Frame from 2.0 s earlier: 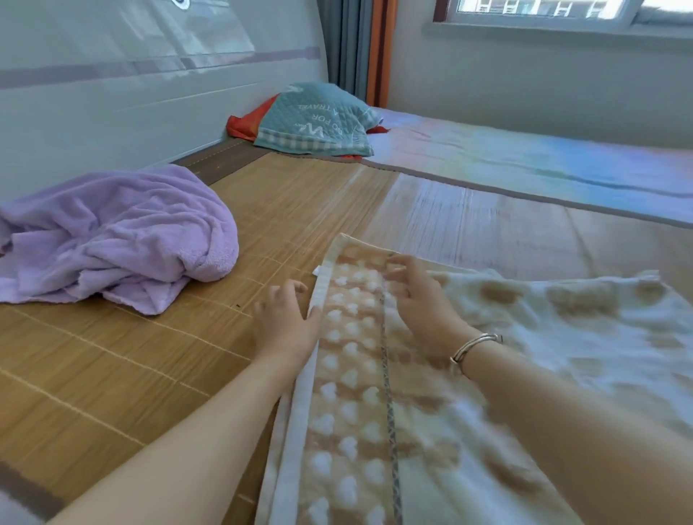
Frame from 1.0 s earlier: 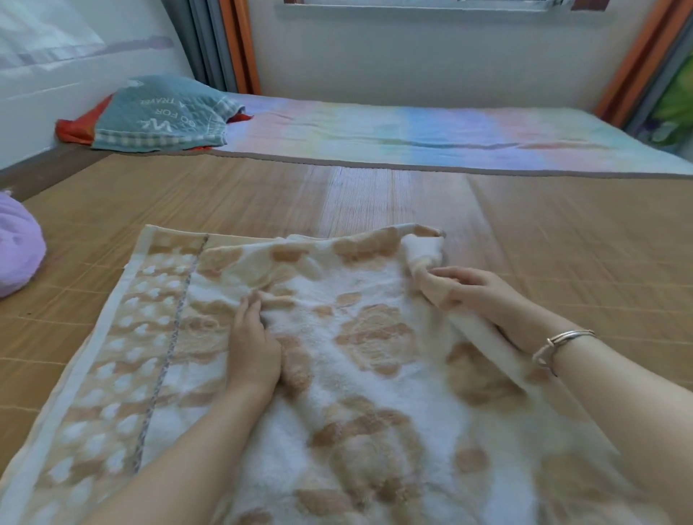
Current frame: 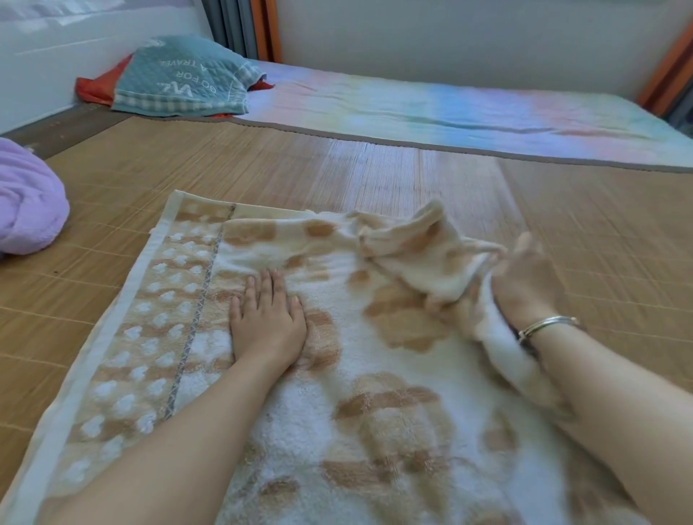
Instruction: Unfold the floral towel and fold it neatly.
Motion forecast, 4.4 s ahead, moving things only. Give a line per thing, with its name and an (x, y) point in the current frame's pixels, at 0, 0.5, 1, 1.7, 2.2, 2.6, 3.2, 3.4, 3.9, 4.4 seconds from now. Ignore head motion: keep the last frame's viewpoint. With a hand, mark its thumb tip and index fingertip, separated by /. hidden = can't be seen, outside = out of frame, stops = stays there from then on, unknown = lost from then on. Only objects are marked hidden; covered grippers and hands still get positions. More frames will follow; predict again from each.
white and tan floral towel: (330, 363) (344, 360) (346, 349) (359, 345) (365, 337) (367, 331) (352, 317) (350, 298) (372, 291) (373, 290)
left hand: (291, 292)/(270, 263) (289, 294)/(269, 266) (304, 290)/(271, 263) (319, 293)/(283, 269) (366, 297)/(357, 259) (365, 278)/(354, 254) (326, 219)/(326, 221) (323, 213)/(325, 208) (353, 217)/(348, 213) (338, 207)/(334, 206)
right hand: (507, 251)/(514, 246) (495, 258)/(505, 263) (513, 259)/(526, 266) (528, 269)/(542, 261) (528, 255)/(520, 251) (519, 241)/(516, 227) (431, 201)/(431, 205) (432, 191)/(438, 203) (456, 205)/(466, 205) (495, 188)/(493, 191)

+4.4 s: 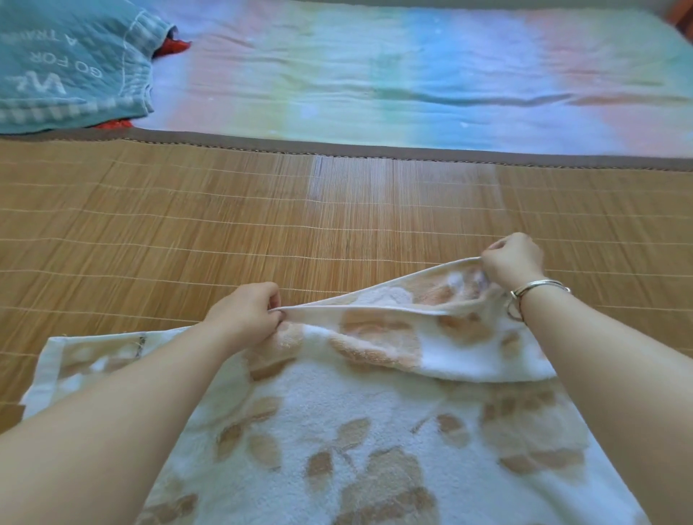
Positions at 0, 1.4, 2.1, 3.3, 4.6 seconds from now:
white and tan floral towel: (336, 455) (440, 431) (381, 506) outside outside
left hand: (283, 310)/(276, 313) (474, 268)/(473, 247) (542, 497)/(523, 419) outside unknown
right hand: (497, 257)/(492, 253) (556, 298)/(561, 312) (654, 513)/outside outside outside

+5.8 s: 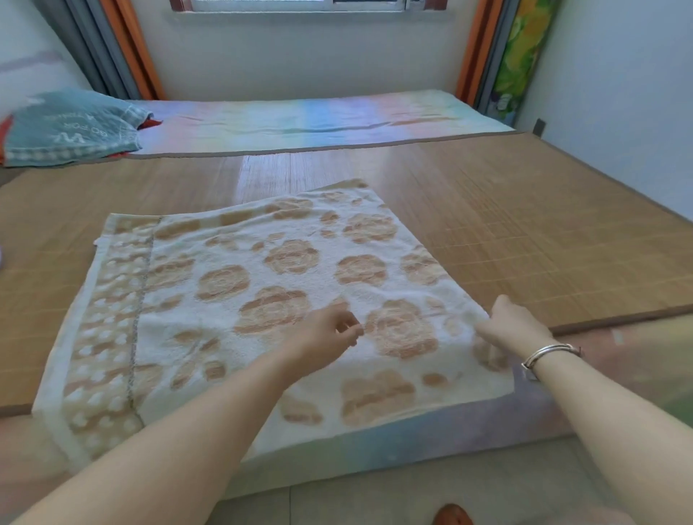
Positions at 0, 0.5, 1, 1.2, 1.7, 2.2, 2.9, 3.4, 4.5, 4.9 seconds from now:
white and tan floral towel: (265, 303) (296, 283) (286, 302) (243, 304) (166, 312) (153, 326) (194, 321) (344, 283) (338, 316) (337, 310)
left hand: (362, 322)/(363, 333) (412, 259)/(404, 251) (340, 233)/(361, 228) (247, 225)/(271, 213) (75, 311)/(94, 283) (51, 356)/(65, 320) (104, 294)/(103, 306) (332, 255)/(328, 236) (237, 298)/(241, 293) (254, 276)/(251, 285)
right hand: (481, 324)/(498, 316) (445, 292)/(452, 292) (364, 265)/(350, 240) (265, 262)/(248, 237) (64, 358)/(52, 334) (21, 381)/(22, 386) (194, 279)/(195, 260) (375, 257)/(391, 246) (273, 244)/(271, 223) (266, 224)/(261, 228)

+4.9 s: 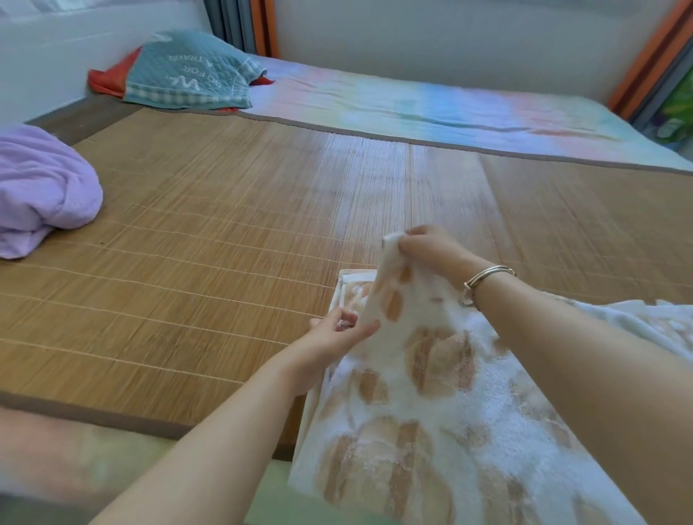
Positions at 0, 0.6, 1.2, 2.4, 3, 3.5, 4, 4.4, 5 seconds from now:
white and tan floral towel: (498, 406) (519, 397) (585, 442) (383, 378) (394, 369) (389, 364) (391, 364) (397, 361) (419, 375)
left hand: (388, 321)/(369, 321) (360, 365)/(355, 382) (351, 380)/(309, 371) (323, 326)/(290, 287) (484, 353)/(458, 316) (476, 336)/(451, 294) (482, 341)/(452, 297) (490, 344)/(457, 296) (477, 296)/(472, 272)
right hand: (405, 244)/(401, 250) (370, 298)/(376, 262) (445, 398)/(459, 348) (440, 382)/(428, 351) (670, 409)/(673, 428) (596, 355)/(601, 374) (621, 391)/(645, 406) (648, 457)/(628, 410) (654, 298)/(631, 306)

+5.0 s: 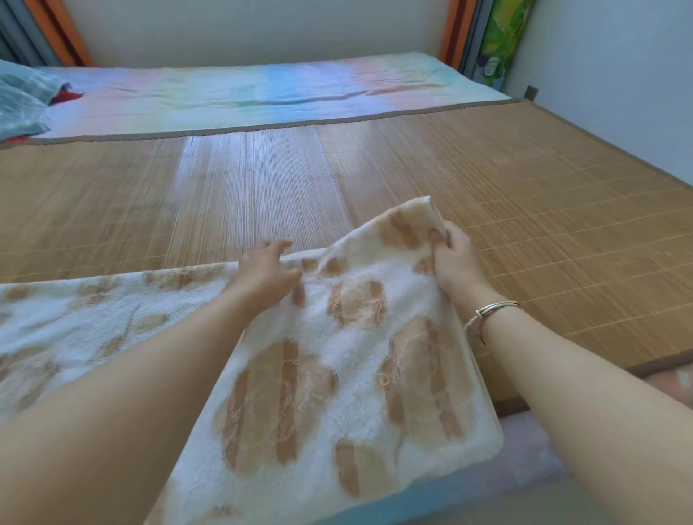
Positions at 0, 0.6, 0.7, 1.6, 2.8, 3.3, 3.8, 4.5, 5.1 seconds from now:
white and tan floral towel: (249, 373) (249, 361) (237, 375) (201, 406) (208, 412) (225, 420) (185, 430) (206, 471) outside
left hand: (298, 272)/(294, 250) (310, 277)/(306, 240) (320, 290)/(314, 254) outside/(136, 452) (46, 359)/(56, 343) (138, 371)/(141, 327) (320, 413)/(291, 350) (324, 426)/(303, 366) outside/(100, 387)
right hand: (431, 226)/(419, 239) (429, 282)/(447, 284) (439, 322)/(463, 313) (323, 507)/(279, 417) (332, 331)/(327, 306) (329, 341)/(338, 325) (481, 383)/(524, 355) (518, 381)/(489, 394) outside/(26, 270)

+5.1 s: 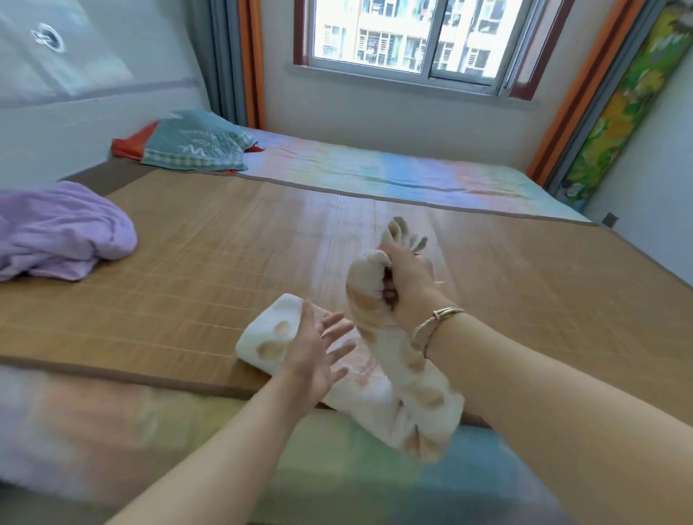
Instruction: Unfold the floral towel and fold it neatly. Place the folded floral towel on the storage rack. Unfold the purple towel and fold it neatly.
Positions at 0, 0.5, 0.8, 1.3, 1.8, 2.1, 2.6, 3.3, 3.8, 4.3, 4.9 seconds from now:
white and tan floral towel: (374, 368) (344, 356) (345, 359) (350, 368) (85, 314) outside hidden hidden hidden hidden hidden
purple towel: (60, 229) (60, 229) (60, 229) (60, 229) (60, 229) (60, 229) (60, 229) (60, 229) (60, 229) (60, 229) (85, 263)
left hand: (309, 302)/(349, 318) (285, 303)/(250, 305) (266, 322)/(250, 314) (278, 326)/(260, 342) outside unknown
right hand: (373, 245)/(374, 254) (366, 302)/(365, 293) (355, 356)/(365, 325) (406, 375)/(428, 399) (205, 291)/(241, 305) outside unknown

